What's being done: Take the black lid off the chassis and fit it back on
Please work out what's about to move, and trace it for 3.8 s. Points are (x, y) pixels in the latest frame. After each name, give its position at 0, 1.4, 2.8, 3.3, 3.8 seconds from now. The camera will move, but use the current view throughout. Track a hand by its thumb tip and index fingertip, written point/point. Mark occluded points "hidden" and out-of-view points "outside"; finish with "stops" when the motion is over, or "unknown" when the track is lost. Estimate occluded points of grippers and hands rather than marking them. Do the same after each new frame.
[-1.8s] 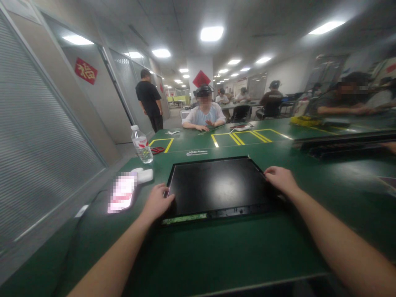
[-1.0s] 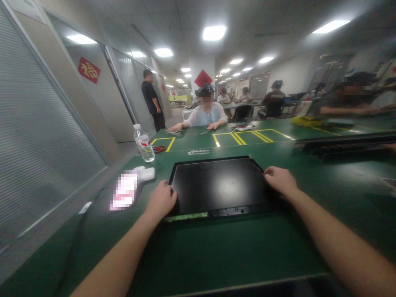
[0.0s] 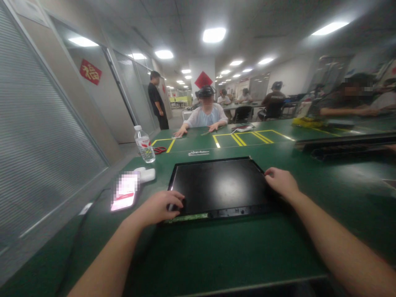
flat black lid panel: (218, 184) (216, 181) (217, 171) (252, 163) (288, 156)
left hand: (178, 214)/(183, 212) (169, 186)/(166, 184) (174, 182)/(173, 168) (171, 185)/(172, 182) (169, 195)/(172, 191)
right hand: (267, 177)/(265, 176) (273, 183)/(269, 182) (266, 170)/(265, 170) unknown

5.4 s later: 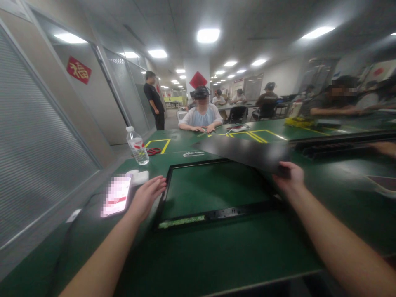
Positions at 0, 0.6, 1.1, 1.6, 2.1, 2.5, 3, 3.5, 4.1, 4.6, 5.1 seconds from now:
flat black lid panel: (246, 152) (208, 172) (208, 176) (210, 177) (210, 179) (211, 180) (212, 181) (212, 181) (212, 182) (212, 184) (213, 185)
left hand: (160, 181)/(163, 178) (150, 185)/(152, 175) (158, 193)/(162, 178) (163, 197)/(165, 181) (166, 199)/(167, 183) (168, 197)/(169, 186) (174, 197)/(170, 184) (173, 197)/(169, 185) (172, 193)/(168, 186) (171, 197)/(169, 192) (171, 198)/(169, 192)

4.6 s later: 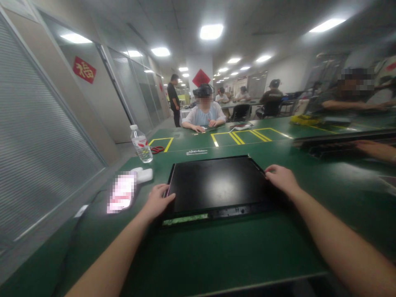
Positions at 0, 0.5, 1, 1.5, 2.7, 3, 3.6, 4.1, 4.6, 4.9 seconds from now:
left hand: (174, 195)/(172, 190) (174, 196)/(172, 190) (174, 197)/(171, 190) (176, 192)/(171, 193) (166, 194)/(164, 199) (165, 193)/(166, 198) (167, 188)/(163, 191) (171, 186)/(163, 186) (171, 185)/(171, 181) (169, 188)/(172, 181)
right hand: (268, 174)/(266, 174) (268, 175)/(266, 174) (268, 174)/(265, 175) (265, 175)/(264, 174) (259, 178)/(257, 178) (258, 178)/(257, 177) (264, 174)/(263, 173) (268, 174)/(265, 173) stops

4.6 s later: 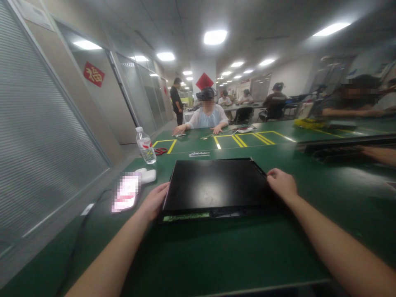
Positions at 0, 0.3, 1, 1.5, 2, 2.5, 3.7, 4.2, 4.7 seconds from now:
flat black lid panel: (217, 182) (217, 182) (216, 180) (216, 177) (216, 174) (219, 169) hidden (296, 160) (294, 162)
left hand: (174, 186)/(174, 182) (172, 189)/(175, 182) (174, 185)/(175, 178) (176, 188)/(177, 172) (176, 188)/(174, 169) (167, 184)/(169, 168) (170, 195)/(170, 189) (167, 199)/(172, 191) (167, 199)/(172, 190)
right hand: (271, 178)/(268, 177) (271, 178)/(268, 177) (270, 178)/(267, 177) (269, 179)/(266, 176) (268, 173)/(265, 177) (272, 167)/(262, 164) unknown

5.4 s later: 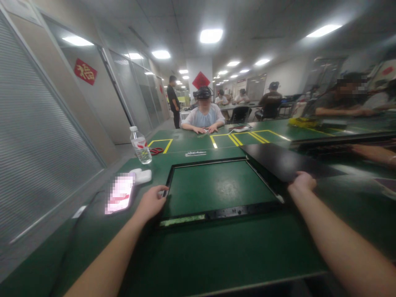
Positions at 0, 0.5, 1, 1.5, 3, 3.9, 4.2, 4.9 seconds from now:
flat black lid panel: (285, 161) (263, 158) (242, 156) (221, 168) (208, 174) (209, 176) (210, 178) (211, 179)
left hand: (163, 199)/(168, 191) (165, 196)/(168, 190) (165, 184)/(165, 180) (160, 184)/(165, 176) (155, 185)/(158, 175) (160, 189)/(161, 180) (165, 187)/(163, 181) (170, 188)/(166, 182)

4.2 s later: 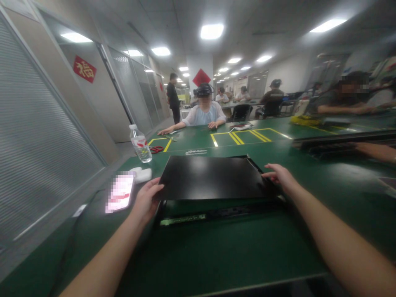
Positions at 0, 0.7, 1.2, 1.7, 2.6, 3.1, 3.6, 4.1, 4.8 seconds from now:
left hand: (165, 186)/(162, 180) (170, 187)/(166, 181) (171, 189)/(168, 182) (172, 190)/(167, 184) (168, 185)/(169, 179) (168, 188)/(169, 179) (169, 189)/(171, 179) (170, 189)/(171, 181) (173, 192)/(170, 186)
right hand: (267, 165)/(264, 167) (267, 166)/(265, 168) (265, 167)/(265, 170) (264, 169)/(263, 174) (263, 172)/(263, 175) (263, 172)/(263, 176) (264, 172)/(263, 175) stops

